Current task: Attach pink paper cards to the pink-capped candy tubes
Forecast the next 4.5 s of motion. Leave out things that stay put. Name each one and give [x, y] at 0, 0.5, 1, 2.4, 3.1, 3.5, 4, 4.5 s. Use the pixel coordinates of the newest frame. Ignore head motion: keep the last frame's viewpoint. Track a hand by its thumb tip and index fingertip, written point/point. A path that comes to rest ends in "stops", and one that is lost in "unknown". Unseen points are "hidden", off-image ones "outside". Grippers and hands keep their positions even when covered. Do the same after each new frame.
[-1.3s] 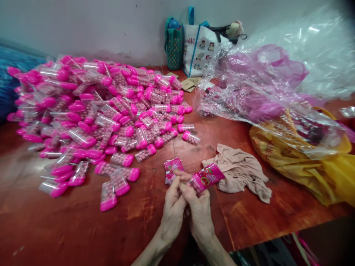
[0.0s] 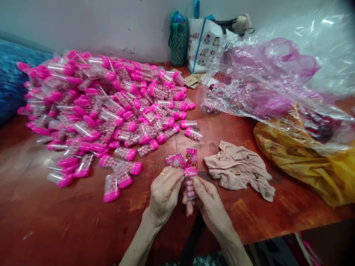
pink-capped candy tube: [191, 184] [189, 186] [189, 185] [191, 179] [184, 180] [187, 177] [183, 181] [183, 181]
pink printed card sleeve: [191, 159] [190, 160] [189, 161] [192, 156] [185, 159] [188, 156] [184, 159] [184, 160]
left hand: [182, 181]/[190, 177] [181, 185]/[188, 177] [180, 182]/[186, 181] [183, 180]/[187, 172] [177, 174]/[180, 180] [179, 174]/[184, 172] [176, 175]/[180, 179] [176, 175]/[177, 183]
right hand: [194, 180]/[185, 188] [192, 182]/[183, 186] [192, 181]/[184, 189] [195, 177]/[188, 185] [186, 177]/[182, 187] [190, 174]/[183, 182] [187, 177]/[181, 187] [187, 178]/[181, 187]

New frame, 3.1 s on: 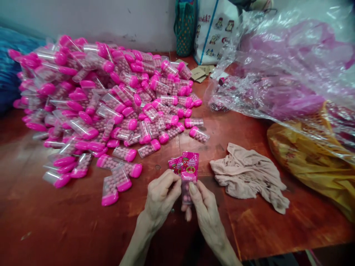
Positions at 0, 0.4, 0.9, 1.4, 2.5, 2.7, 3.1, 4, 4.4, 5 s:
pink-capped candy tube: [187, 188] [191, 186] [187, 189] [187, 189] [185, 189] [184, 192] [190, 193] [194, 189] [203, 199] [200, 192]
pink printed card sleeve: [190, 164] [193, 161] [188, 164] [188, 165] [181, 165] [181, 166] [188, 168] [216, 179] [229, 192] [222, 189]
left hand: [180, 181]/[183, 188] [182, 182]/[188, 180] [179, 182]/[183, 187] [179, 182]/[180, 191] [176, 174]/[184, 172] [180, 175]/[192, 172] [187, 183]/[196, 178] [198, 196]/[203, 191] [204, 202]/[209, 200] [201, 197]/[206, 190]
right hand: [190, 185]/[185, 195] [195, 182]/[187, 190] [192, 185]/[184, 196] [191, 186]/[184, 195] [191, 183]/[184, 194] [187, 185]/[179, 192] [194, 190]/[185, 191] [196, 183]/[195, 187] [209, 185]/[209, 182] [199, 186]/[198, 178]

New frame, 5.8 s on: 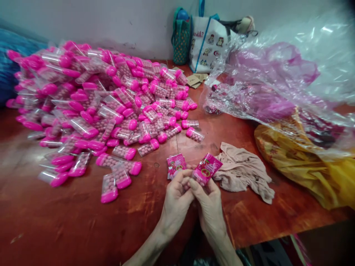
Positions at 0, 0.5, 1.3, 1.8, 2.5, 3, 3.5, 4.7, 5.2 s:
pink printed card sleeve: [207, 168] [203, 162] [194, 162] [189, 161] [192, 159] [188, 161] [189, 162] [185, 163] [189, 163]
left hand: [199, 184]/[197, 174] [192, 186]/[195, 180] [186, 184]/[192, 181] [183, 181]/[186, 186] [185, 179]/[189, 174] [180, 177]/[185, 177] [182, 178]/[185, 183] [186, 173]/[193, 167] [190, 177]/[192, 175]
right hand: [191, 183]/[192, 169] [200, 181]/[191, 179] [197, 179]/[187, 188] [196, 182]/[186, 191] [195, 179]/[190, 190] [190, 178]/[187, 190] [190, 181]/[186, 192] [187, 185]/[182, 176] [196, 173]/[190, 170]

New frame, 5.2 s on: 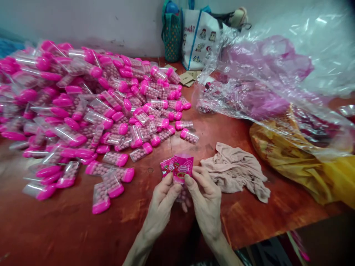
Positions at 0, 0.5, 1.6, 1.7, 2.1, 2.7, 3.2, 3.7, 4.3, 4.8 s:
pink-capped candy tube: [182, 189] [182, 188] [192, 190] [194, 192] [189, 185] [181, 186] [194, 187] [189, 183] [194, 183] [196, 185]
pink printed card sleeve: [183, 168] [188, 170] [206, 177] [203, 177] [200, 171] [189, 169] [206, 173] [201, 175] [201, 180] [201, 180]
left hand: [184, 184]/[186, 181] [188, 188]/[185, 176] [194, 198]/[188, 171] [193, 196]/[182, 167] [190, 191]/[182, 166] [183, 186]/[184, 179] [194, 194]/[190, 193] [191, 189]/[187, 190] [193, 190]/[191, 189] [191, 189]/[191, 178]
right hand: [190, 180]/[184, 176] [190, 185]/[185, 178] [192, 179]/[188, 188] [189, 181]/[185, 187] [195, 181]/[189, 185] [214, 175]/[222, 161] [201, 181]/[196, 183] [196, 181]/[193, 182] [208, 182]/[210, 176] [209, 177]/[211, 173]

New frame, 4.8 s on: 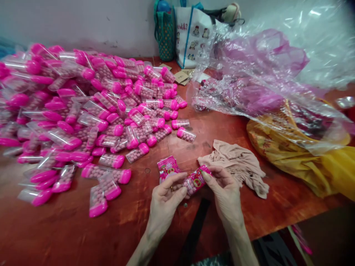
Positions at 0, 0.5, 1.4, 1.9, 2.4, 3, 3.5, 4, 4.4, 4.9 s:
pink-capped candy tube: [192, 183] [188, 183] [187, 185] [199, 184] [194, 181] [188, 176] [183, 189] [173, 184] [178, 183] [178, 180]
pink printed card sleeve: [197, 179] [193, 179] [190, 182] [201, 180] [199, 174] [193, 170] [186, 183] [173, 177] [177, 177] [178, 181]
left hand: [187, 188]/[187, 177] [187, 187]/[185, 181] [180, 186]/[184, 190] [182, 192]/[184, 202] [190, 185]/[187, 180] [186, 185]/[181, 173] [175, 179]/[177, 181] [171, 175]/[172, 175] [179, 181]/[180, 180] [184, 190]/[182, 177]
right hand: [205, 175]/[208, 171] [198, 176]/[201, 172] [197, 175]/[199, 172] [208, 171]/[208, 168] [202, 173]/[208, 161] [189, 178]/[191, 169] [178, 199]/[182, 174] [174, 196]/[180, 174] [180, 193]/[187, 173] [182, 196]/[184, 183]

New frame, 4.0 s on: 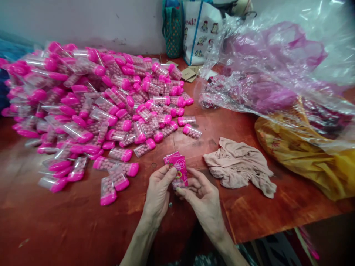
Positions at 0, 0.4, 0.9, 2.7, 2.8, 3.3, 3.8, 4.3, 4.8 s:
pink printed card sleeve: [171, 159] [171, 159] [171, 159] [171, 159] [171, 159] [171, 159] [174, 162] [176, 159] [180, 157]
left hand: [178, 170]/[178, 170] [185, 175]/[186, 175] [190, 184]/[188, 172] unknown
right hand: [181, 189]/[186, 169] [186, 187]/[193, 169] [188, 189]/[190, 177] [226, 180]/[222, 174] [226, 177]/[222, 176] [232, 178]/[230, 178] [182, 171]/[180, 169] [188, 164]/[183, 168] [192, 163]/[188, 170]

